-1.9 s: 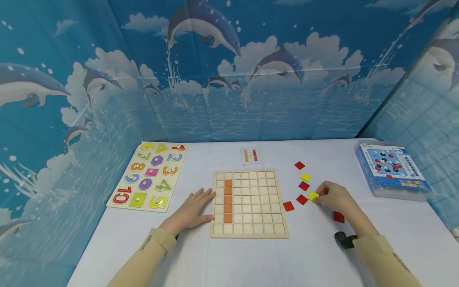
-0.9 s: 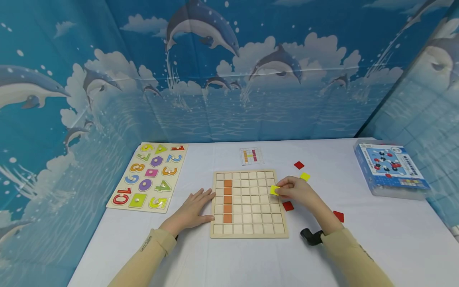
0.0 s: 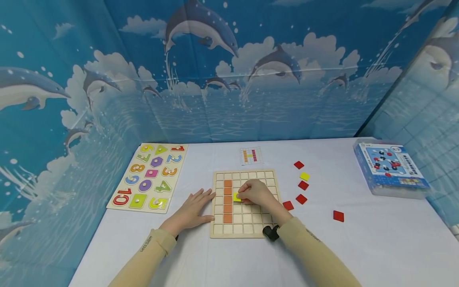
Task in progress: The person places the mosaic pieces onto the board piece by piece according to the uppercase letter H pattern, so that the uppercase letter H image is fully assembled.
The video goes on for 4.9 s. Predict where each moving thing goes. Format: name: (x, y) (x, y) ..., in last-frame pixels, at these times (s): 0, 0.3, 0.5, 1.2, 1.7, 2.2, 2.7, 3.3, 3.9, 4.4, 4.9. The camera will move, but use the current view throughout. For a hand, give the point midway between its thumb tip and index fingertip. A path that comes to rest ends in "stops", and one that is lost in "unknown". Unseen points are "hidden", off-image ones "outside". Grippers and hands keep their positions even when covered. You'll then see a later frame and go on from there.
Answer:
yellow square mosaic tile: (304, 176) (304, 176) (304, 176) (304, 176) (304, 176) (304, 176) (304, 176) (303, 177) (303, 175) (307, 174) (292, 173)
right hand: (246, 195) (245, 196) (245, 197) (244, 199) (257, 187) (305, 170) (315, 171) (311, 173) (311, 177) (314, 176) (298, 175)

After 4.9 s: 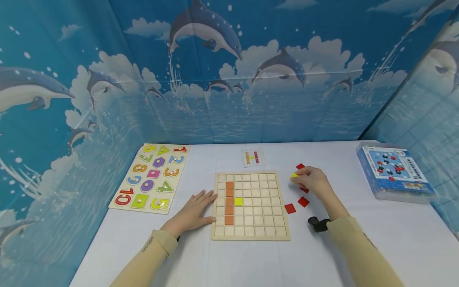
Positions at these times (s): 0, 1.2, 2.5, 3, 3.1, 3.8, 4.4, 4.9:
yellow square mosaic tile: (295, 175) (249, 195) (247, 201) stops
right hand: (300, 178) (255, 197) (256, 200) (261, 193) (266, 190) (310, 181) (314, 184) (311, 187)

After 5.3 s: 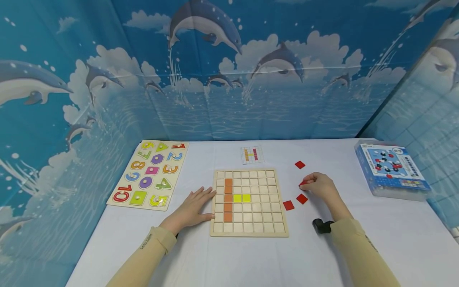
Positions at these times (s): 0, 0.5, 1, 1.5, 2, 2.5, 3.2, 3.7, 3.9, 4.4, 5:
red square mosaic tile: (306, 183) (289, 177) (265, 180) (255, 180) stops
right hand: (310, 185) (295, 174) (271, 177) (262, 178) (262, 180) (263, 178) (297, 181) (309, 189) (310, 190) (309, 193) (307, 196)

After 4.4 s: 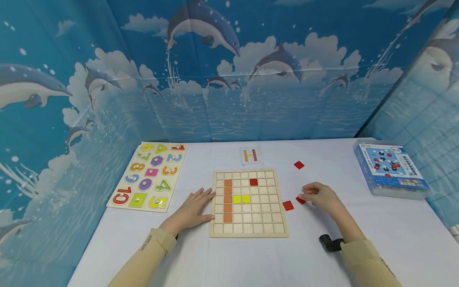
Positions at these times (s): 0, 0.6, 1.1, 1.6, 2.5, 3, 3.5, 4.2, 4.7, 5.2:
red square mosaic tile: (301, 199) (302, 196) (303, 197) (304, 195) (273, 184) (260, 188) (254, 190) stops
right hand: (309, 193) (306, 196) (309, 199) (309, 197) (279, 183) (266, 186) (262, 189) (263, 188) (279, 186) (293, 193)

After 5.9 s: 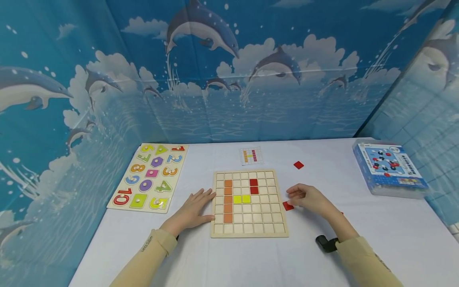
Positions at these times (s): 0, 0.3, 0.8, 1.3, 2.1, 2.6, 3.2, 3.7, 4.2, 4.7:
red square mosaic tile: (288, 206) (288, 206) (287, 205) (288, 205) (289, 202) (270, 194) (259, 192) (257, 195) (256, 198) (255, 199)
right hand: (294, 198) (292, 200) (292, 203) (294, 205) (295, 202) (277, 192) (267, 191) (265, 194) stops

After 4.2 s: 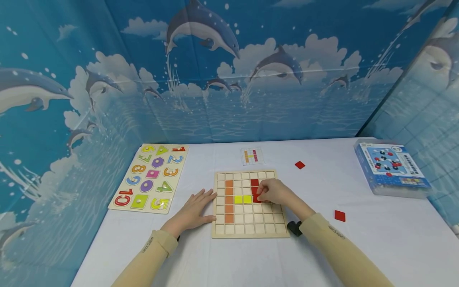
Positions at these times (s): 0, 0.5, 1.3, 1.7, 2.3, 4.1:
red square mosaic tile: (340, 215) (340, 215) (340, 215) (340, 215) (340, 215) (329, 211)
right hand: (265, 197) (265, 198) (295, 195) (325, 196) (345, 201) (334, 211)

